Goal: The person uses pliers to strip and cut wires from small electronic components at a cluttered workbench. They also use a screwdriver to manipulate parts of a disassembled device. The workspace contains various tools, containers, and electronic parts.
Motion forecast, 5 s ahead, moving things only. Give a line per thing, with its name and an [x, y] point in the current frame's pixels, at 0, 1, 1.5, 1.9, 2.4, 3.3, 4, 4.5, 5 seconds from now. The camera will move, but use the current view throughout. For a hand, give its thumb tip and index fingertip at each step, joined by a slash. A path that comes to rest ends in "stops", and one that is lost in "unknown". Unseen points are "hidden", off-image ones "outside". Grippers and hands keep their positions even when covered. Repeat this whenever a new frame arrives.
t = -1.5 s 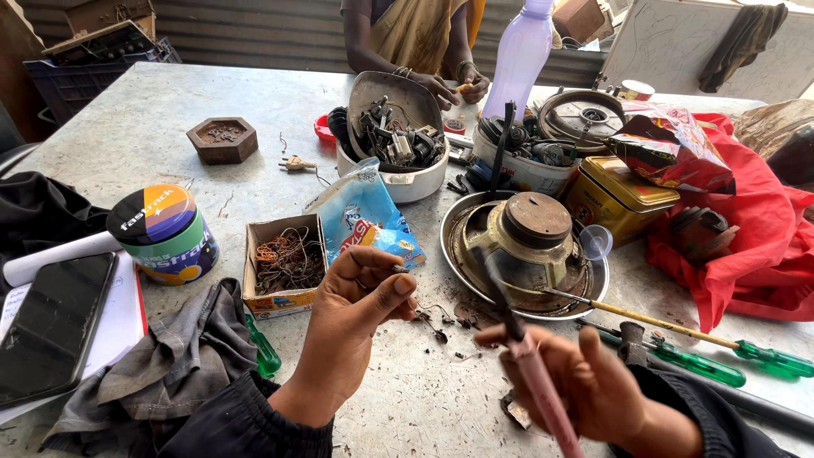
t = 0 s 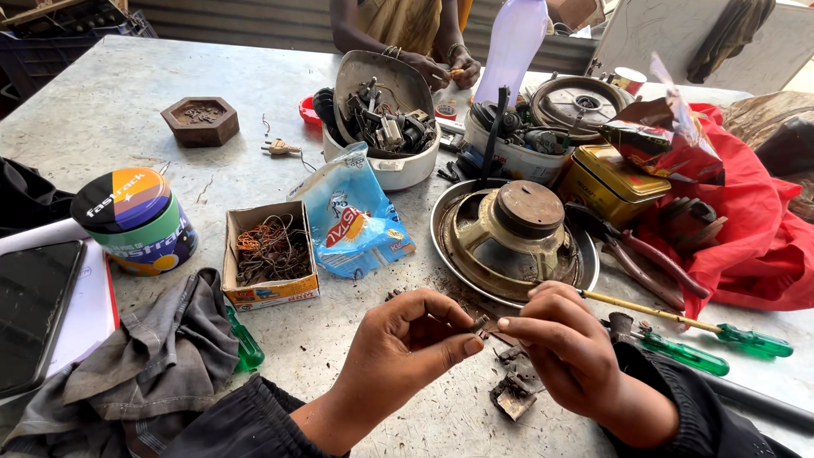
small component with copper wire: [481, 327] [474, 341] [475, 348] [479, 364] [481, 363] [484, 343] [486, 332] [478, 335] [481, 342]
left hand: [473, 346]/[469, 326] [481, 366]/[485, 330] [484, 376]/[471, 337] [490, 391]/[469, 358] [486, 387]/[462, 372] [482, 355]/[483, 339] [468, 321]/[483, 330] [473, 344]/[471, 341] [482, 359]/[489, 335]
right hand: [514, 339]/[508, 321] [499, 347]/[495, 334] [495, 352]/[484, 340] [490, 375]/[491, 356] [491, 372]/[493, 356] [496, 358]/[495, 338] [501, 344]/[498, 331] [497, 348]/[495, 334] [503, 361]/[501, 343]

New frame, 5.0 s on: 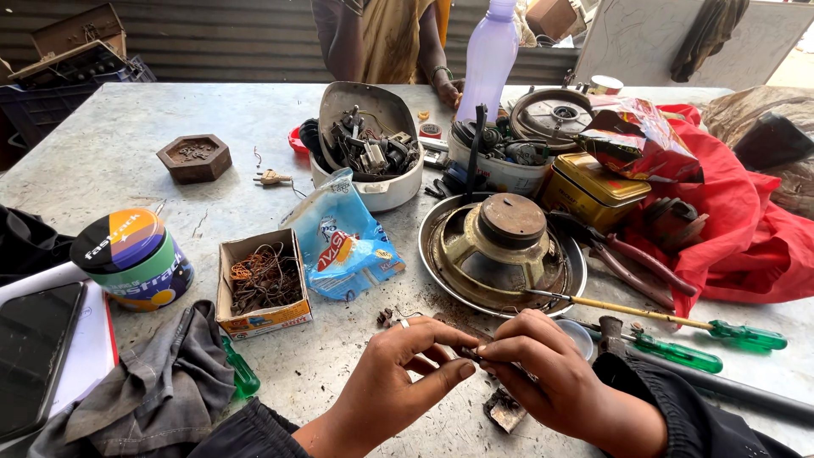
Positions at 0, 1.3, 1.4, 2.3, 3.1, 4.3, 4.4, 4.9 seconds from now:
red-handled pliers: [612, 251] [612, 251] [612, 251] [612, 251] [624, 235] [485, 357] [486, 355] [494, 338]
small component with copper wire: [468, 354] [482, 376] [478, 373] [382, 293] [394, 289] [401, 288] [400, 287] [408, 287]
left hand: [469, 370]/[475, 346] [473, 394]/[468, 375] [470, 389]/[458, 381] [378, 308]/[376, 297] [387, 303]/[389, 284] [397, 304]/[398, 299] stops
right hand: [491, 371]/[487, 353] [494, 394]/[486, 371] [497, 394]/[481, 368] [507, 340]/[519, 289] [642, 243]/[658, 241] [534, 359]/[466, 346] [543, 375]/[481, 350] [542, 377]/[494, 336]

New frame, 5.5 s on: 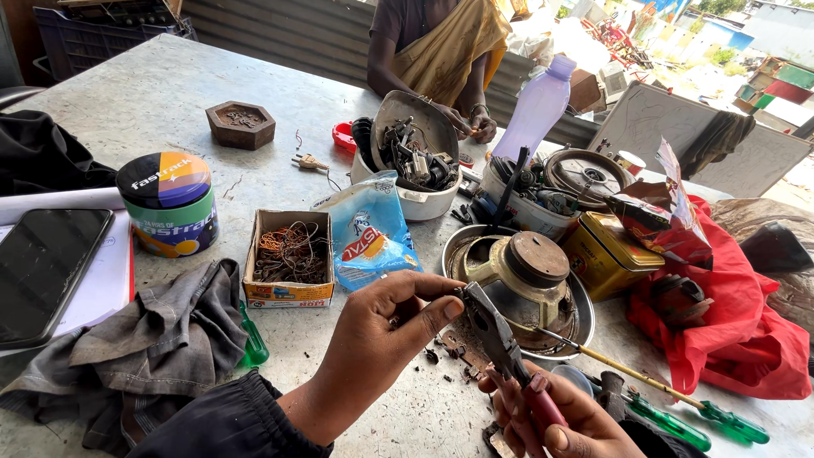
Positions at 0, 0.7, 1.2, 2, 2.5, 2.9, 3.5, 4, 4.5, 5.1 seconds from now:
red-handled pliers: [516, 374] [510, 368] [515, 359] [611, 285] [612, 323] [618, 316] stops
small component with copper wire: [462, 293] [450, 291] [450, 291] [420, 266] [434, 271] [475, 324] [487, 376] [495, 365] [491, 357] [501, 366]
left hand: [457, 312]/[461, 295] [446, 307]/[442, 299] [441, 301]/[447, 297] [418, 276]/[425, 258] [424, 287]/[425, 266] [460, 330]/[473, 298] [481, 365]/[486, 358] [487, 366]/[493, 355] [483, 368]/[494, 343] [495, 375]/[506, 361]
right hand: [555, 430]/[499, 376] [508, 411]/[509, 381] [537, 399]/[504, 367] [590, 322]/[603, 299] [603, 314]/[613, 291] [493, 365]/[506, 316] [497, 393]/[496, 373] [504, 372]/[500, 363] [512, 369]/[510, 354] [501, 384]/[506, 368]

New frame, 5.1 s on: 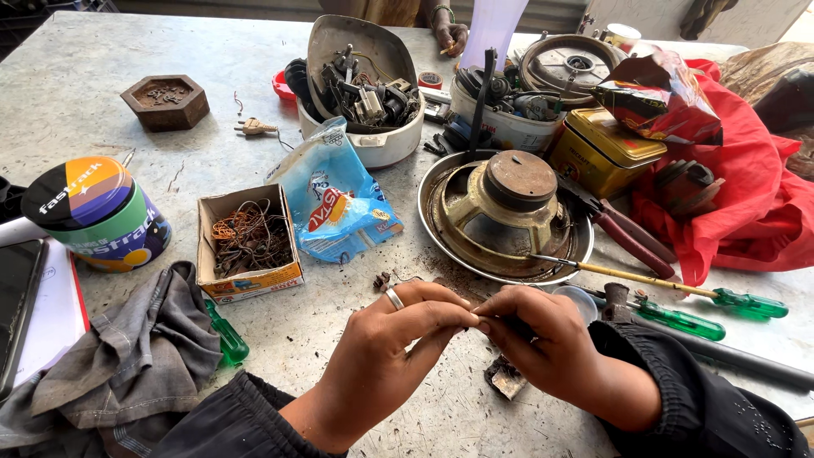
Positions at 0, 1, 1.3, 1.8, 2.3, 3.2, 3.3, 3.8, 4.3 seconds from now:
small component with copper wire: [473, 316] [480, 323] [475, 324] [469, 342] [474, 321] [469, 328] [466, 318] [468, 319] [473, 324]
left hand: [462, 331]/[471, 316] [480, 360]/[483, 309] [473, 353]/[484, 311] [464, 328]/[460, 356] [465, 334]/[462, 324] [462, 336]/[460, 317] [452, 322]/[451, 310] [451, 330]/[452, 316] [461, 330]/[462, 315]
right hand: [482, 329]/[484, 313] [492, 347]/[496, 331] [490, 338]/[496, 325] [487, 363]/[484, 343] [489, 343]/[489, 325] [476, 341]/[471, 319] [476, 338]/[474, 305] [481, 336]/[485, 315] [484, 340]/[479, 318]

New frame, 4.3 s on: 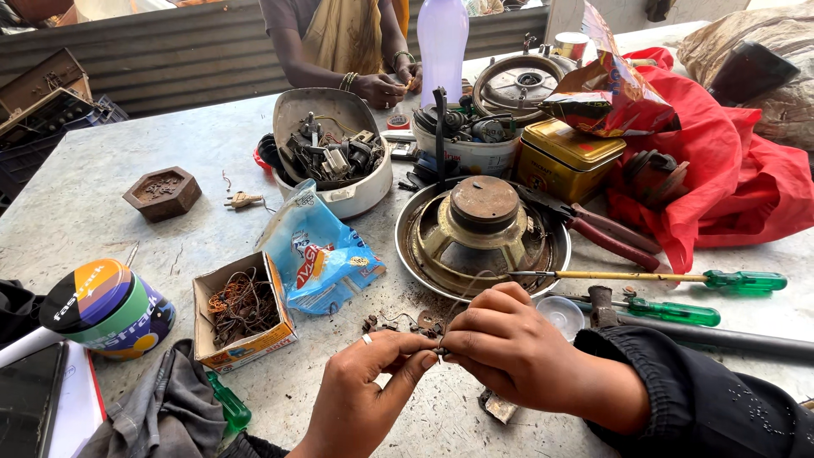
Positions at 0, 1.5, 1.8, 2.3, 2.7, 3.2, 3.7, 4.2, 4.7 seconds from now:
red-handled pliers: [581, 221] [562, 176] [509, 271] [409, 359] [394, 363] [393, 392] [393, 381] [385, 388] [376, 395]
small component with copper wire: [440, 351] [354, 291] [333, 283] [334, 293] [322, 293] [292, 320] [294, 314] [287, 317] [283, 329]
left hand: [430, 359]/[431, 344] [338, 305]/[352, 283] [327, 301]/[339, 289] [319, 304]/[338, 289] [314, 306]/[329, 291] [289, 336]/[304, 312] [291, 333]/[304, 305] [286, 331]/[297, 316] [282, 343]/[291, 326]
right hand: [452, 365]/[442, 345] [603, 181]/[602, 152] [535, 265]/[514, 247] [450, 374]/[437, 339] [431, 390]/[412, 343] [406, 444]/[392, 361] [405, 442]/[388, 356] [418, 428]/[398, 354] [393, 441]/[384, 355]

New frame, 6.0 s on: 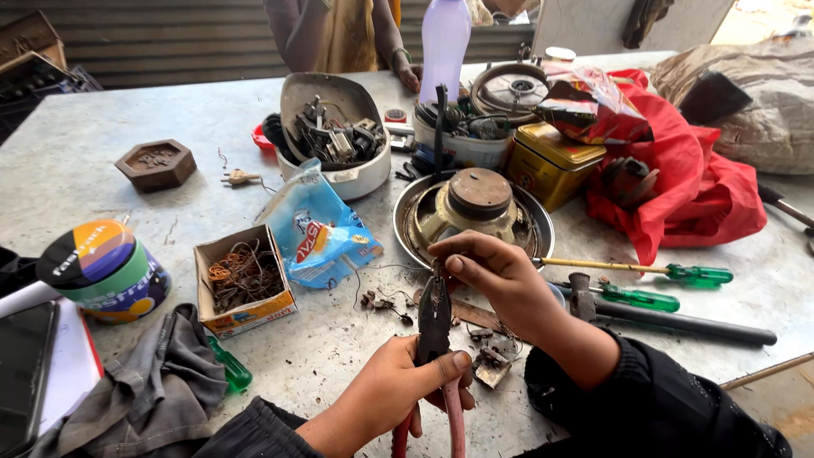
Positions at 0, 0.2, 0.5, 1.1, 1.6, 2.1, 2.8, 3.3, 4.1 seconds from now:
red-handled pliers: [431, 371] [433, 373] [432, 373] [427, 370] [429, 367] [385, 353] [370, 352] [376, 348] [394, 367]
small component with copper wire: [438, 266] [437, 272] [432, 277] [428, 284] [437, 279] [369, 251] [351, 252] [363, 250] [384, 266]
short green-handled screwdriver: [622, 295] [622, 295] [622, 295] [622, 295] [622, 295] [617, 293] [620, 290] [662, 289] [602, 144]
left hand: [462, 356]/[462, 379] [461, 355]/[463, 378] [452, 346]/[467, 371] [439, 351]/[458, 349] [446, 376]/[462, 334] [406, 320]/[417, 318] [387, 314]/[398, 315] [392, 311]/[405, 314] [419, 328]/[419, 336]
right hand: [451, 262]/[433, 250] [450, 267]/[439, 258] [445, 279]/[435, 268] [438, 286]/[433, 273] [454, 282]/[452, 269] [629, 280]/[629, 271] [642, 298]/[636, 275] [672, 308]/[690, 294] [608, 167]/[610, 150]

